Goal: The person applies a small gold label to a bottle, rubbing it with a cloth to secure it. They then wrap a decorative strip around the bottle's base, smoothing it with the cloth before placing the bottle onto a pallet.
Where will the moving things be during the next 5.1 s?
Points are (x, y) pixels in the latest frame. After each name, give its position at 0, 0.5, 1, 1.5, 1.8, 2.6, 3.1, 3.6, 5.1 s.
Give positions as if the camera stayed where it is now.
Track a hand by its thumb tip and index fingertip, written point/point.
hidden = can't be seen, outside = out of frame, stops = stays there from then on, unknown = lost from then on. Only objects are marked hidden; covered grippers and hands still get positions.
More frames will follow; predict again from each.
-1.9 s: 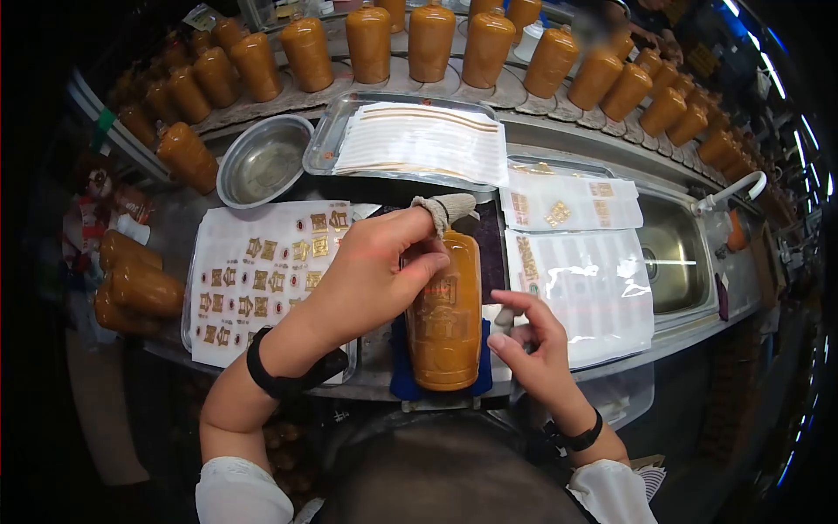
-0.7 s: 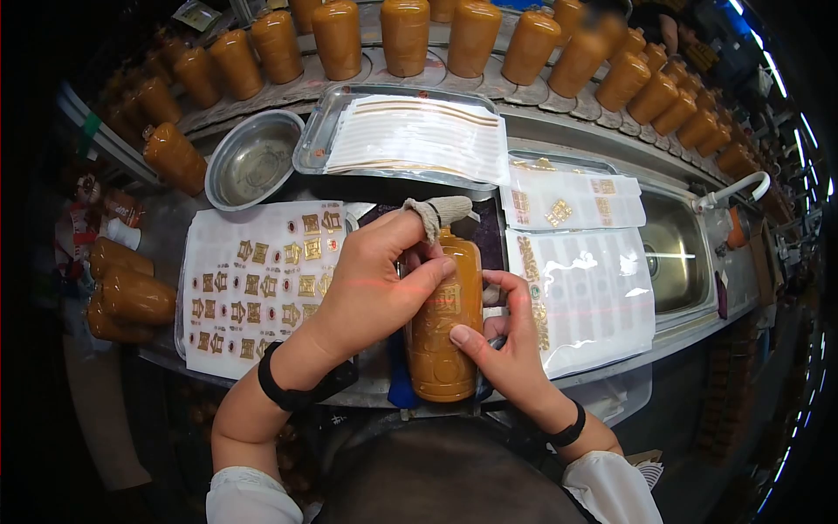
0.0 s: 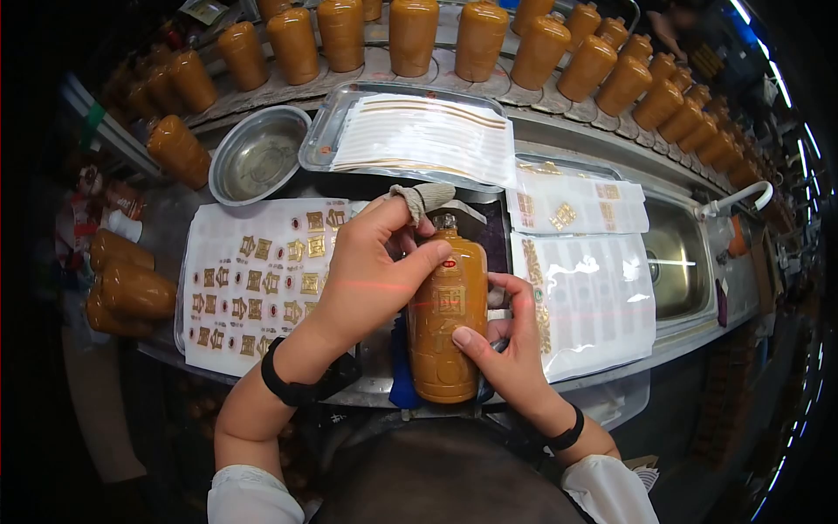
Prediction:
left hand: (440, 248)/(429, 231) (435, 269)/(430, 228) (436, 270)/(426, 227) (441, 326)/(409, 259) (441, 325)/(410, 259) (445, 315)/(415, 257) (442, 307)/(417, 257) (443, 308)/(417, 257) unknown
right hand: (454, 334)/(492, 277) (459, 265)/(475, 236) (452, 262)/(470, 237) (470, 318)/(487, 272) (457, 327)/(486, 271) (465, 267)/(479, 237) (445, 257)/(465, 240) (446, 254)/(465, 236) (460, 330)/(486, 276)

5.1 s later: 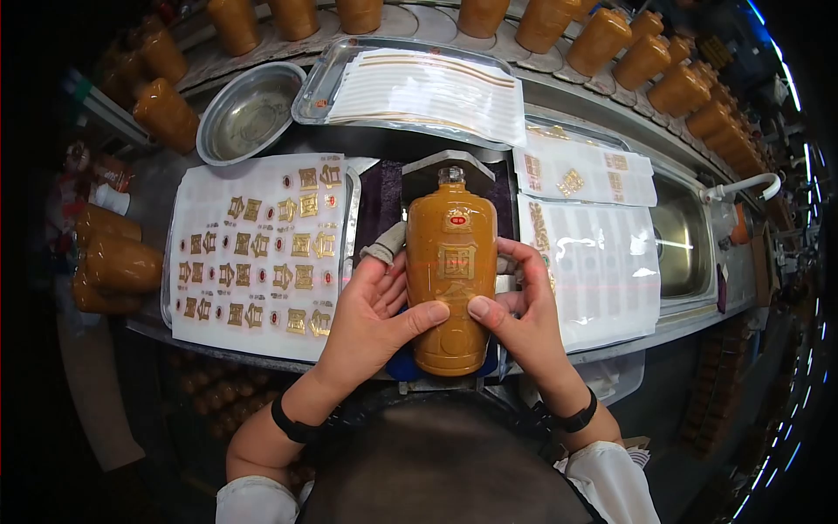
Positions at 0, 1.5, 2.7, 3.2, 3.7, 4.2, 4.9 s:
dark blue scraper: hidden hidden (497, 179) (447, 362) (513, 328) (513, 298) (510, 313)
right hand: (470, 303)/(497, 242) (457, 218)/(478, 201) (483, 186)/(496, 164) (464, 384)/(444, 378) (509, 326)/(531, 313) (502, 293)/(524, 276) (492, 309)/(513, 300)

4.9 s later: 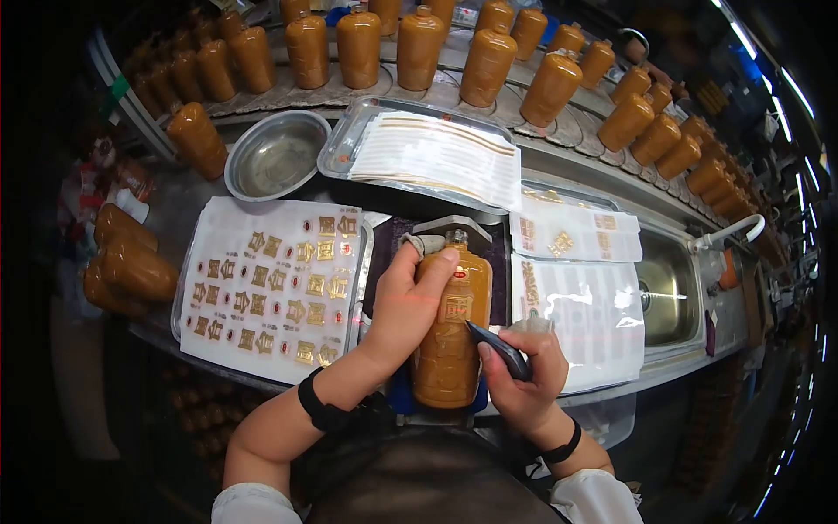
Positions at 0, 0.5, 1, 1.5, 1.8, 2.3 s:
dark blue scraper: (499, 350) (503, 349) (504, 349) (522, 347) (464, 315) (486, 401)
left hand: (455, 257)/(449, 250) (439, 274)/(434, 244) (425, 337)/(432, 299) (444, 350)/(433, 325) (420, 389)/(429, 351) (444, 365)/(449, 323)
right hand: (484, 347)/(502, 338) (488, 344)/(508, 334) (489, 345)/(510, 336) (512, 339)/(532, 331) (471, 328)/(470, 313) (480, 402)/(488, 387)

